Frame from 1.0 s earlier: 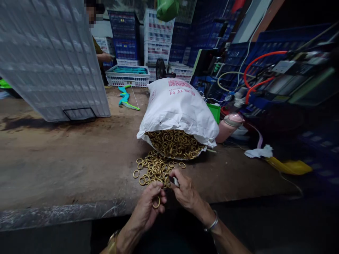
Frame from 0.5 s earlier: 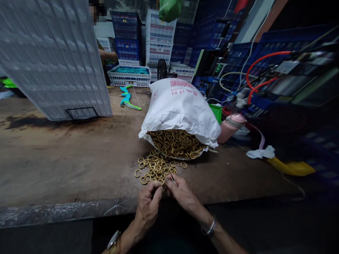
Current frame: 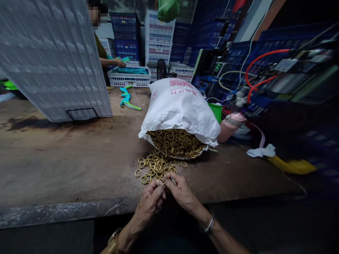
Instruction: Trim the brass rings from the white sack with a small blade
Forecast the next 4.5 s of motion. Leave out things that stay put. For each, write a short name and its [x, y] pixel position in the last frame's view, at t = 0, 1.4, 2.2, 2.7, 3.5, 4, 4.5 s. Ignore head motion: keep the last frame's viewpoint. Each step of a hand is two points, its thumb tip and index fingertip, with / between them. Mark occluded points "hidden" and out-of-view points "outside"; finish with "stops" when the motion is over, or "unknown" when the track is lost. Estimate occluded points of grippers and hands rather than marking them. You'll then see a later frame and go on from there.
small blade with white-wrapped handle: [173, 180] [182, 178] [183, 172] [174, 176] [174, 183] [168, 189] [180, 180]
handful of brass rings: [162, 189] [152, 200] [157, 192] [159, 188] [159, 187] [154, 193] [148, 199]
left hand: [163, 183]/[163, 192] [157, 183]/[160, 189] [165, 186]/[165, 183] [164, 185]/[165, 189] [161, 184]/[160, 190] [162, 187]/[160, 195] [153, 179]/[155, 186]
right hand: [164, 178]/[166, 185] [180, 178]/[180, 176] [174, 175]/[176, 178] [163, 177]/[166, 184] [167, 181]/[166, 186] [172, 193]/[164, 190] [177, 180]/[177, 181]

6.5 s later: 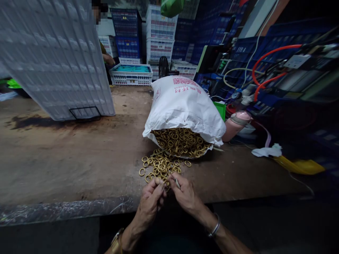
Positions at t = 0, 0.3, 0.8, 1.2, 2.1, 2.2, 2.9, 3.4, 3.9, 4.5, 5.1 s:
small blade with white-wrapped handle: [177, 183] [170, 188] [177, 185] [170, 190] [182, 168] [180, 167] [184, 166] [184, 165] [180, 166] [181, 168] [172, 173]
handful of brass rings: [164, 187] [164, 187] [165, 188] [162, 191] [156, 200] [154, 198] [165, 182] [168, 178] [168, 177] [167, 180] [165, 179]
left hand: [164, 183]/[163, 189] [165, 185]/[163, 192] [167, 186]/[165, 193] [166, 187]/[165, 193] [160, 182]/[163, 190] [159, 181]/[161, 186] [165, 169]/[164, 172] [171, 165]/[168, 171] [172, 170]/[172, 174] [168, 169]/[166, 174] [167, 169]/[165, 176]
right hand: [170, 182]/[168, 186] [174, 192]/[166, 189] [180, 187]/[172, 185] [177, 194]/[169, 191] [182, 168]/[179, 167] [180, 168]/[177, 166] [178, 165]/[176, 164] [175, 163]/[173, 165] [171, 165]/[173, 171] [174, 165]/[173, 170] [177, 179]/[170, 174]

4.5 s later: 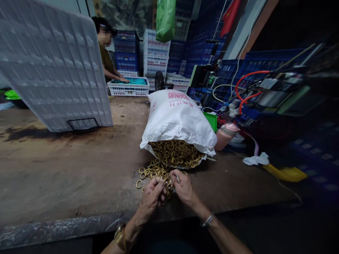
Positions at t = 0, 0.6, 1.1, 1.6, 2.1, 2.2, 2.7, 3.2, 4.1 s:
small blade with white-wrapped handle: [177, 179] [169, 185] [176, 176] [172, 179] [171, 177] [171, 177] [172, 177] [166, 186] [187, 173]
handful of brass rings: [164, 192] [162, 191] [161, 190] [156, 190] [160, 189] [161, 189] [161, 189] [158, 191] [153, 194]
left hand: [165, 180]/[163, 185] [164, 180]/[162, 187] [161, 179]/[161, 184] [158, 178]/[157, 183] [162, 181]/[159, 185] [163, 182]/[161, 186] [161, 183]/[160, 187] [163, 182]/[160, 188] [157, 179]/[158, 184]
right hand: [171, 176]/[170, 182] [174, 190]/[167, 186] [169, 175]/[169, 183] [163, 177]/[164, 182] [163, 175]/[166, 185] [162, 176]/[166, 184] [164, 177]/[165, 183] [171, 191]/[165, 189] [185, 173]/[187, 173]

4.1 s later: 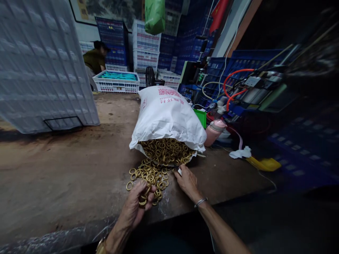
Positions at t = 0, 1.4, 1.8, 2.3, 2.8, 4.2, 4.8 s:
small blade with white-wrapped handle: [178, 171] [160, 181] [161, 179] [156, 189] [172, 176] [158, 183] [160, 178]
handful of brass rings: [144, 197] [149, 197] [147, 199] [147, 202] [148, 204] [143, 194] [144, 199]
left hand: [147, 181]/[149, 186] [152, 185]/[152, 190] [151, 186]/[151, 191] [151, 185]/[148, 192] [151, 188]/[150, 194] [148, 187]/[150, 189] [149, 184]/[148, 190]
right hand: [177, 171]/[179, 171] [153, 178]/[156, 186] [154, 177]/[155, 185] [161, 191]/[154, 190] [176, 180]/[171, 177] [150, 181]/[152, 186] [152, 176]/[152, 183]

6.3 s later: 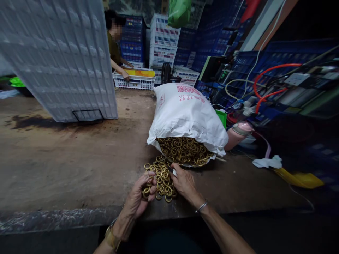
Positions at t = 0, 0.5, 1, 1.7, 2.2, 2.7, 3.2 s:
small blade with white-wrapped handle: [173, 171] [179, 171] [175, 175] [177, 172] [174, 176] [175, 178] [170, 178]
handful of brass rings: [147, 190] [155, 187] [160, 185] [160, 186] [159, 195] [158, 197] [160, 200]
left hand: [150, 176]/[154, 175] [159, 174]/[159, 175] [164, 174]/[162, 181] [165, 180]/[164, 182] [164, 180]/[163, 185] [164, 181]/[162, 186] [166, 186]/[163, 191]
right hand: [172, 173]/[170, 169] [174, 170]/[173, 170] [166, 175]/[168, 177] [165, 174]/[166, 177] [163, 176]/[165, 180] [167, 175]/[167, 182] [174, 182]/[168, 182]

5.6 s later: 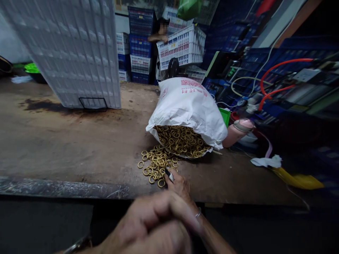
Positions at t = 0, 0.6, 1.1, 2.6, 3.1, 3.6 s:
small blade with white-wrapped handle: [169, 174] [178, 179] [182, 176] [175, 174] [176, 171] [177, 169]
left hand: [167, 229]/[174, 223] [171, 176]/[170, 180] [175, 180]/[173, 188] [164, 177]/[164, 180] unknown
right hand: [167, 175]/[167, 174] [170, 177]/[170, 180] [173, 173]/[174, 180] [179, 180]/[173, 167] unknown

